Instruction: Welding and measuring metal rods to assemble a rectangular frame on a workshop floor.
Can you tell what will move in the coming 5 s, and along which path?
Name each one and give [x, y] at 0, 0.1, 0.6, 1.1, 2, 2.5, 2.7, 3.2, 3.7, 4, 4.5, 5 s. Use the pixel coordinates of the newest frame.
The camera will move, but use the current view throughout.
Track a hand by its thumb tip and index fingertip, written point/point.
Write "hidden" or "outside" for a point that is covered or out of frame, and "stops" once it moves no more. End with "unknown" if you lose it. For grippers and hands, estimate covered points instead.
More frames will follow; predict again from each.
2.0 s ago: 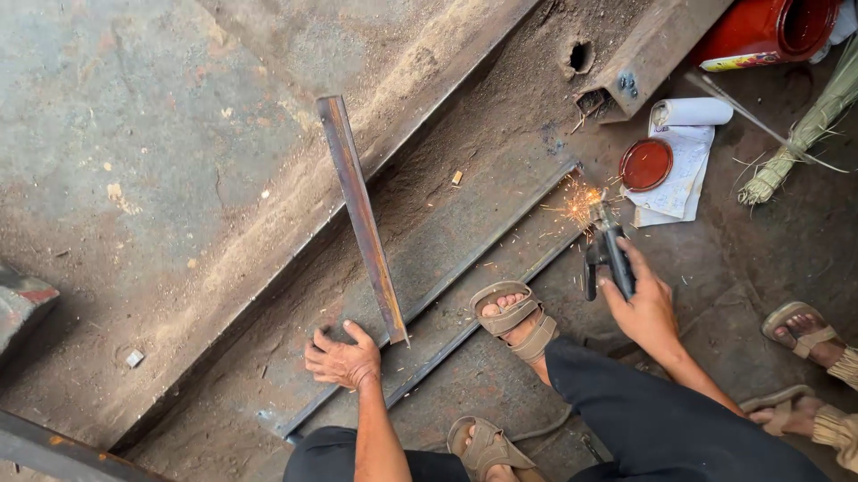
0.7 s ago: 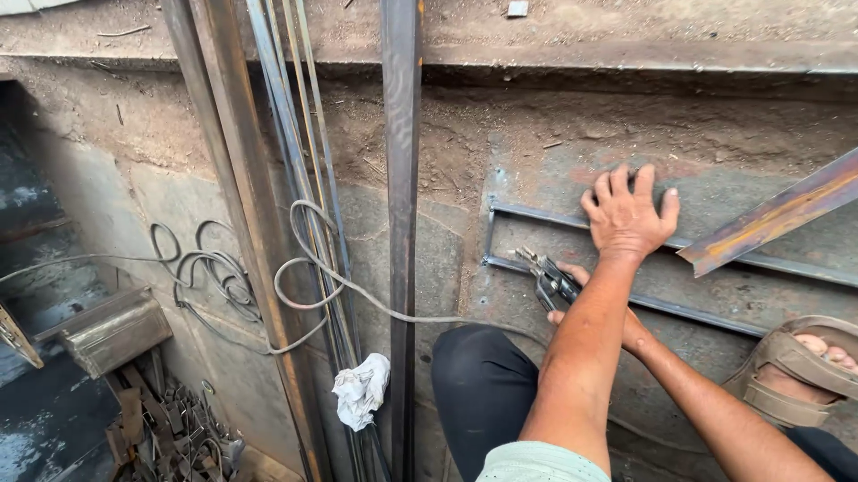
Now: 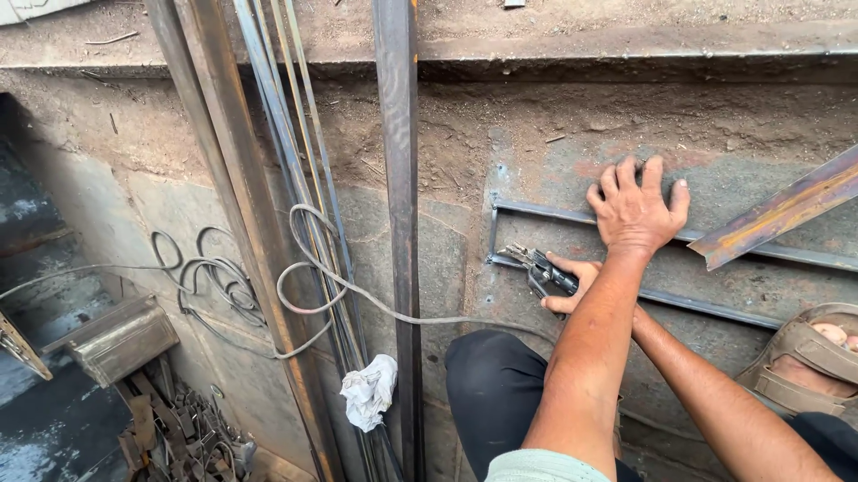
black welding electrode holder: [544, 272] [541, 272] [540, 269] [535, 273] [530, 259] [519, 258] [521, 252] [522, 244] [521, 245] [519, 238] [510, 227] [509, 288]
long grey welding cable: [405, 319] [405, 320] [405, 314] [406, 315] [407, 314] [411, 318] [410, 318] [408, 322] [411, 324] [403, 317] [380, 307] [386, 320]
left hand: [682, 188]/[658, 160] [681, 189]/[656, 161] [681, 185]/[656, 158] [680, 188]/[656, 163] [677, 187]/[653, 162] [680, 187]/[655, 164] [683, 187]/[658, 162] [679, 189]/[654, 166] [673, 188]/[646, 169] [678, 180]/[653, 161] [677, 170]/[659, 144] [666, 182]/[646, 151]
right hand: [545, 306]/[548, 253] [545, 306]/[546, 256] [538, 303]/[542, 254] [537, 306]/[538, 255] [519, 308]/[539, 249] [526, 281]/[525, 243] [532, 270]/[529, 238] [533, 261]/[533, 228] [530, 264]/[528, 229] [529, 256]/[525, 223] [517, 245]/[515, 211] [521, 290]/[512, 255]

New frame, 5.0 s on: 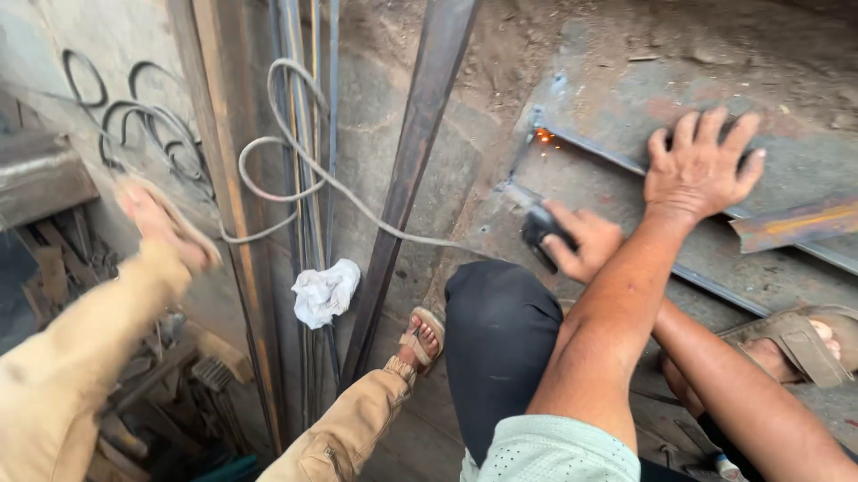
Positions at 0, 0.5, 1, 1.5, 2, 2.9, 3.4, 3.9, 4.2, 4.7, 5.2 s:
black welding electrode holder: [542, 229] [792, 389] outside outside outside outside outside outside hidden hidden outside
long grey welding cable: [395, 233] [412, 250] [404, 251] [399, 251] [391, 277] [513, 353] [544, 381] [561, 415] [566, 454] outside outside
left hand: [754, 152]/[746, 112] [764, 170]/[754, 131] [788, 158]/[777, 120] outside outside [465, 276]/[463, 251] [496, 299]/[494, 267] [517, 319]/[516, 287] [526, 343]/[523, 311] outside outside
right hand: [554, 234]/[557, 194] [764, 400]/[762, 344] unknown

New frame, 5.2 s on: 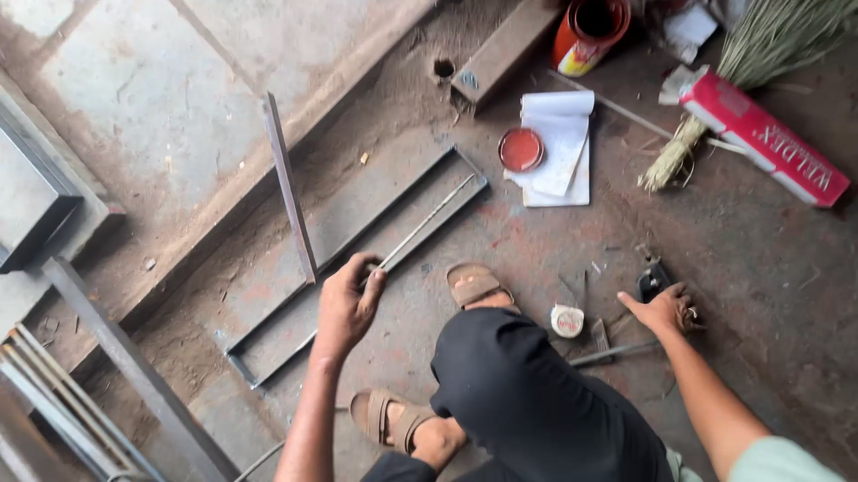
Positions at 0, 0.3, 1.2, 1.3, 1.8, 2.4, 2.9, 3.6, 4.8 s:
black welding electrode holder: [654, 281] [640, 279] [549, 293] [552, 288] [552, 298] [667, 281] [657, 330] hidden hidden
thin grey welding electrode: [416, 233] [386, 312] [417, 296] [404, 301] [398, 283] hidden hidden hidden hidden
long grey welding cable: [257, 465] [257, 465] outside outside outside outside outside stops
left hand: [386, 272]/[379, 268] [392, 310]/[388, 307] [422, 296]/[411, 306] [425, 294]/[406, 308] [383, 292]/[354, 305] [339, 308]/[322, 288] outside outside/[265, 470] outside/[249, 450]
right hand: [616, 297]/[684, 277] [630, 299]/[653, 290] [574, 313]/[548, 292] [569, 305]/[561, 290] [567, 318]/[553, 283] [657, 293]/[661, 288] [585, 244]/[600, 219] outside [373, 463]/[354, 444]

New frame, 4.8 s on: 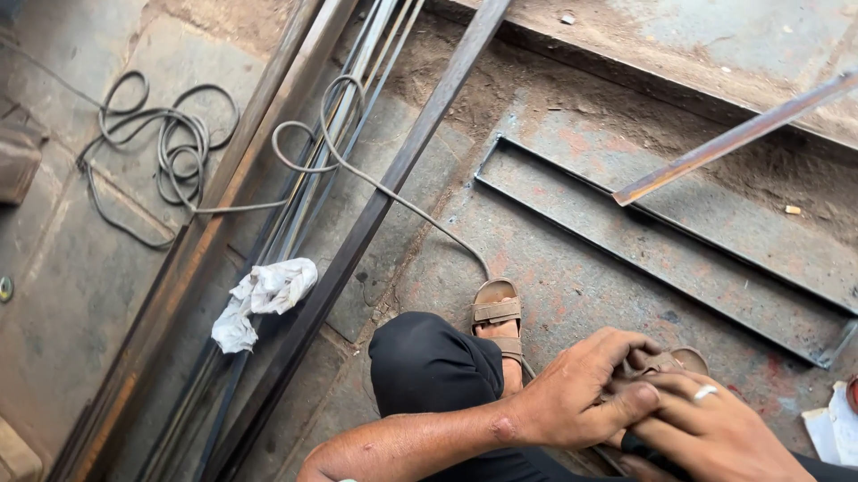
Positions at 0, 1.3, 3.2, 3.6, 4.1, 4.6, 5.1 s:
left hand: [653, 397]/[646, 359] [664, 439]/[661, 363] [653, 393]/[659, 377] unknown
right hand: [631, 462]/[629, 427] [689, 429]/[697, 403] unknown

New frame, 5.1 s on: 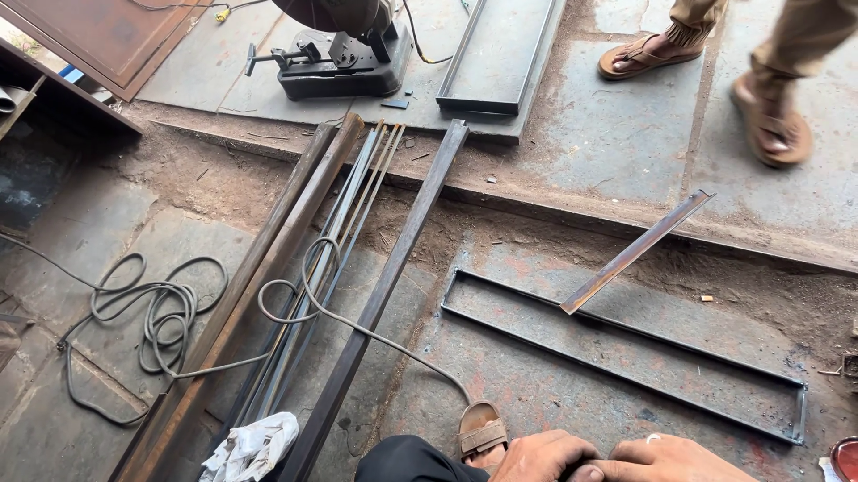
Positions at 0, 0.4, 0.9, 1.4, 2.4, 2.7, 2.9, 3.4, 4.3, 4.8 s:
left hand: [599, 468]/[593, 455] [590, 463]/[569, 469] [574, 445]/[586, 431] [578, 460]/[573, 454] [586, 463]/[582, 444] [579, 459]/[580, 448] [577, 461]/[579, 451] [566, 455]/[583, 437] [543, 456]/[555, 444] [558, 480]/[577, 465]
right hand: outside/[603, 469] outside/[593, 469] outside/[590, 444] outside/[592, 460] outside/[586, 449] outside/[583, 454] outside/[587, 454] outside/[584, 454] outside/[570, 445] outside

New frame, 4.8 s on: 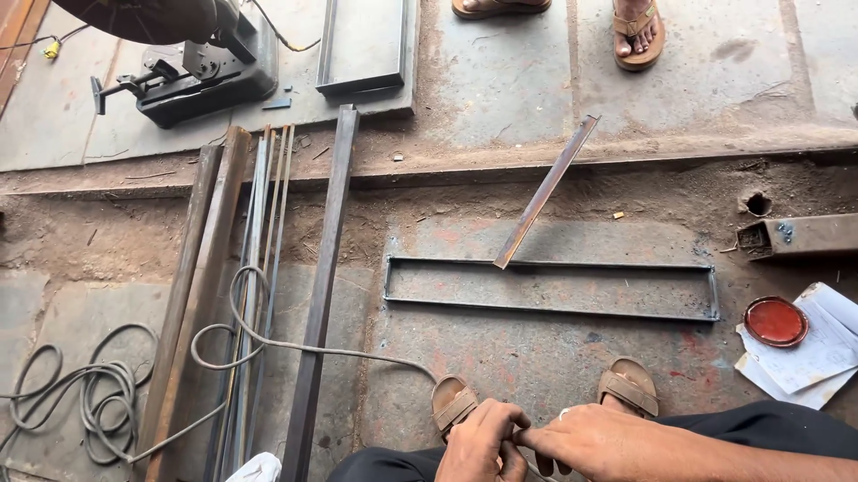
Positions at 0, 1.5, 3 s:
left hand: [507, 441]/[518, 421] [492, 427]/[487, 426] [495, 426]/[503, 413]
right hand: [566, 468]/[524, 444] [556, 477]/[506, 437] [564, 467]/[523, 429]

